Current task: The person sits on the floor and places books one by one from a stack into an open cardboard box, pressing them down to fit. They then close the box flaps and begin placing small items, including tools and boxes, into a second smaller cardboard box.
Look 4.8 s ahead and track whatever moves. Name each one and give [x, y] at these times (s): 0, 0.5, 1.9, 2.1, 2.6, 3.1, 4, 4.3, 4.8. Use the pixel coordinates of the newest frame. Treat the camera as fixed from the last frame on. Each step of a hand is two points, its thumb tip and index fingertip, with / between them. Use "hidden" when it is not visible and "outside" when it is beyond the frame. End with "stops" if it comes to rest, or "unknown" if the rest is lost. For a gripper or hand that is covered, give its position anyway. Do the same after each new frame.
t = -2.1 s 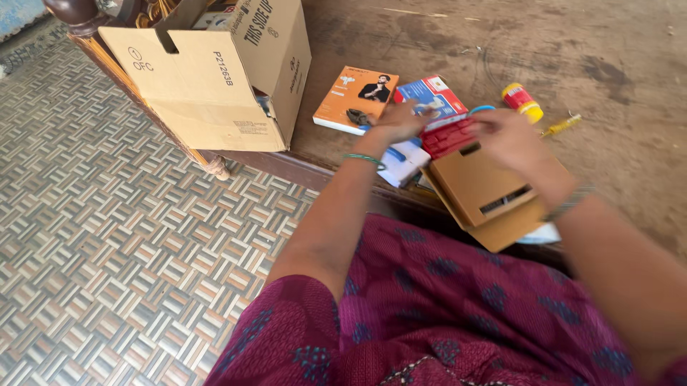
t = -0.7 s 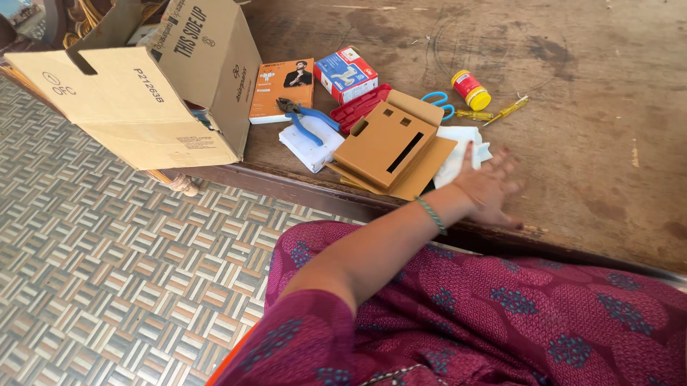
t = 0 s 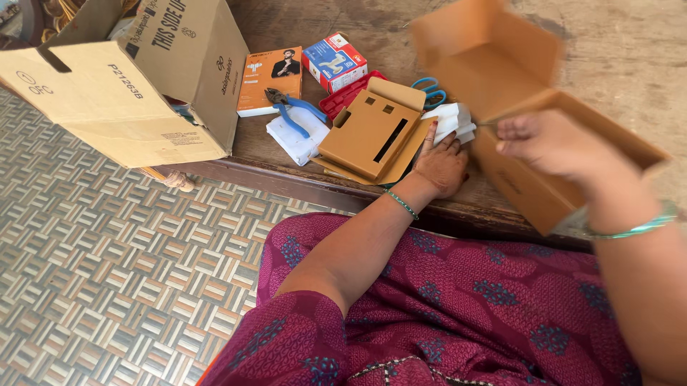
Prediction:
small brown hinged cardboard box: [531, 123] [531, 129] [524, 143] stops
white tissue paper: [451, 121] [451, 121] [451, 121] [451, 121] [438, 161] [445, 109] [555, 133] [521, 141] [504, 186]
left hand: [464, 174]/[455, 158] [464, 168]/[460, 153] [487, 142]/[479, 117] [471, 125]/[456, 100] [447, 164]/[433, 125] [434, 110]/[434, 100] [527, 103]/[536, 104] [513, 125]/[511, 95] [487, 217]/[477, 185]
right hand: [514, 144]/[510, 131] [579, 155]/[597, 139] [516, 321]/[511, 307] [530, 303]/[524, 290] [541, 231]/[539, 217] [512, 165]/[521, 136] [545, 140]/[552, 115] [550, 143]/[537, 128] [498, 207]/[510, 196]

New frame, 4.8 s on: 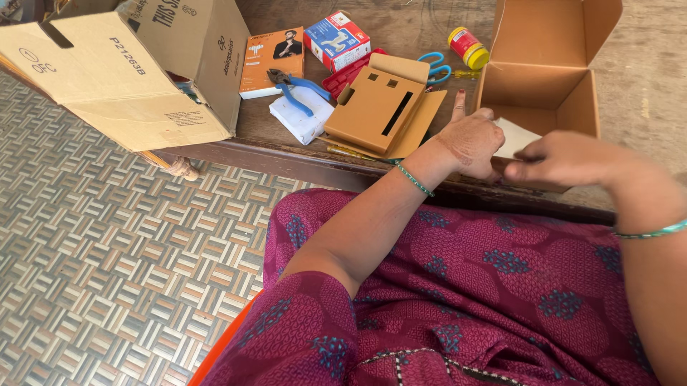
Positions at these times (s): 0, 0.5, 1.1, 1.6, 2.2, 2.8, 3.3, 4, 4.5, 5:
green tape roll: hidden [455, 140] [505, 104] hidden hidden hidden hidden hidden hidden hidden
slotted cardboard insert: [379, 107] [379, 107] [379, 107] [379, 107] [379, 107] [379, 107] [383, 111] [384, 105] [395, 73] [575, 18]
left hand: [495, 183]/[485, 152] [442, 135]/[446, 132] [492, 118]/[498, 110] [492, 149]/[486, 156] [497, 147]/[479, 152] [491, 110]/[480, 107] [413, 123]/[394, 99] [359, 92]/[328, 96] [370, 57]/[335, 64] [544, 9]/outside
right hand: [507, 173]/[518, 163] [507, 128]/[510, 118] [524, 99]/[517, 84] [507, 151]/[500, 143] [512, 151]/[506, 149] [496, 119]/[500, 123] [501, 100]/[498, 101] [404, 115]/[419, 109] [436, 79]/[440, 51] [645, 12]/outside

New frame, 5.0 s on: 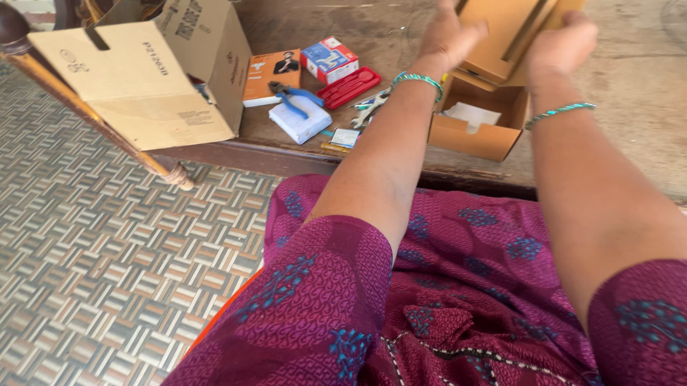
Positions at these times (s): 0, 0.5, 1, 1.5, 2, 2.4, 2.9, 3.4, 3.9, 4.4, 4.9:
small brown hinged cardboard box: [483, 102] [483, 102] [483, 102] [483, 102] [483, 102] [485, 89] [477, 85] [479, 92] stops
slotted cardboard insert: [513, 32] [628, 45] [623, 100] [635, 104] [595, 109] [558, 121] stops
long black tool: hidden [585, 91] [585, 91] [625, 85] [672, 77] [543, 54] [511, 79] [485, 99] [462, 117] stops
left hand: [488, 23]/outside [576, 77]/[578, 28] [581, 115]/[565, 117] [576, 125]/[574, 114] [562, 90]/[568, 81] [472, 77]/[469, 82] [465, 69]/[468, 84] [473, 68]/[471, 92] [462, 40]/[454, 50] [367, 100]/[369, 103] [371, 115]/[373, 111]
right hand: [559, 27]/[575, 2] [678, 66]/[686, 52] [604, 140]/[654, 132] [612, 117]/[648, 108] [677, 95]/[680, 110] [553, 60]/[549, 56] [462, 96]/[484, 94] [464, 114]/[474, 116] [450, 77]/[461, 73] [376, 116]/[379, 111] [392, 108]/[394, 108]

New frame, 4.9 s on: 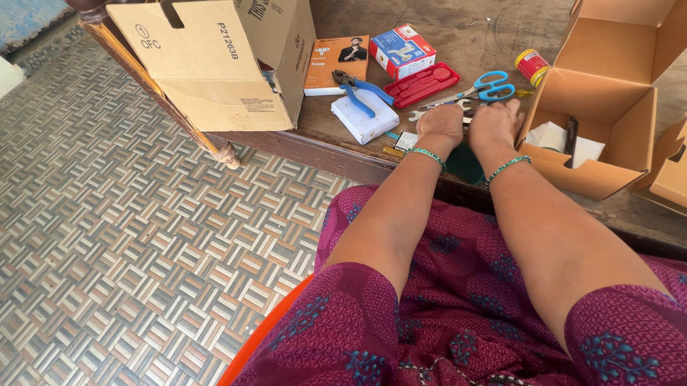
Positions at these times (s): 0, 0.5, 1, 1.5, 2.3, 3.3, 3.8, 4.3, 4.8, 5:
bunch of metal tools: [467, 116] [490, 76] [588, 108] [569, 139] [548, 136] stops
small white and blue packet: [407, 142] [407, 142] [407, 142] [407, 142] [407, 142] [427, 140] [440, 139] [563, 80] [563, 96] [563, 103]
left hand: [451, 124]/[453, 118] [498, 68]/[483, 76] [599, 82]/[593, 92] [590, 83]/[582, 106] [589, 65]/[578, 76] [424, 125]/[414, 116] [432, 127]/[417, 123] [546, 65]/[537, 67] [581, 92]/[574, 96] [577, 83]/[568, 99]
right hand: [479, 119]/[479, 118] [504, 57]/[501, 59] [602, 90]/[602, 84] [567, 129]/[565, 129] [574, 117]/[579, 117] [431, 150]/[435, 136] [430, 154]/[440, 135] [557, 93]/[578, 79] [578, 111]/[581, 104] [575, 119]/[574, 108]

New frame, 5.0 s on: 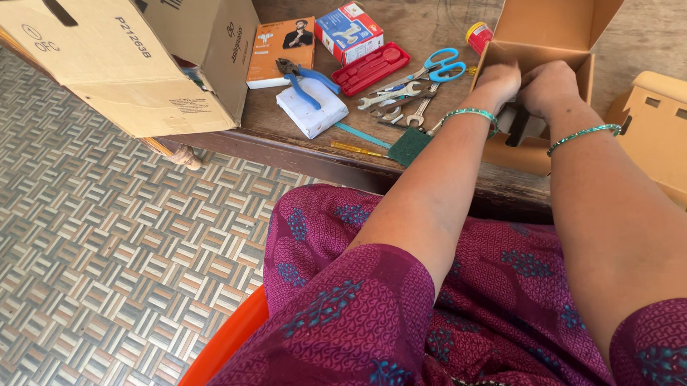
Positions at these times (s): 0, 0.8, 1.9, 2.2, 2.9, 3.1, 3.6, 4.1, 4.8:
small brown hinged cardboard box: [534, 86] [534, 86] [534, 86] [534, 86] [534, 86] [534, 86] [533, 99] [515, 113] [515, 113]
small white and blue packet: [484, 100] [469, 160] stops
green scouring pad: [409, 147] [409, 147] [415, 106] [505, 85] [513, 105] [516, 111] [521, 124] stops
left hand: [519, 59]/[514, 76] [383, 49]/[396, 85] [394, 5]/[402, 56] outside/[495, 24] [557, 9]/[543, 48] [544, 17]/[527, 51] [480, 98]/[472, 89] [417, 103]/[409, 103] [401, 77]/[393, 103]
right hand: [519, 98]/[519, 85] [437, 81]/[436, 73] [447, 90]/[445, 97] [538, 69]/[532, 78] [531, 94]/[545, 93] [538, 97]/[545, 96] [587, 102]/[600, 102] [460, 107]/[462, 124] [416, 151]/[425, 158]

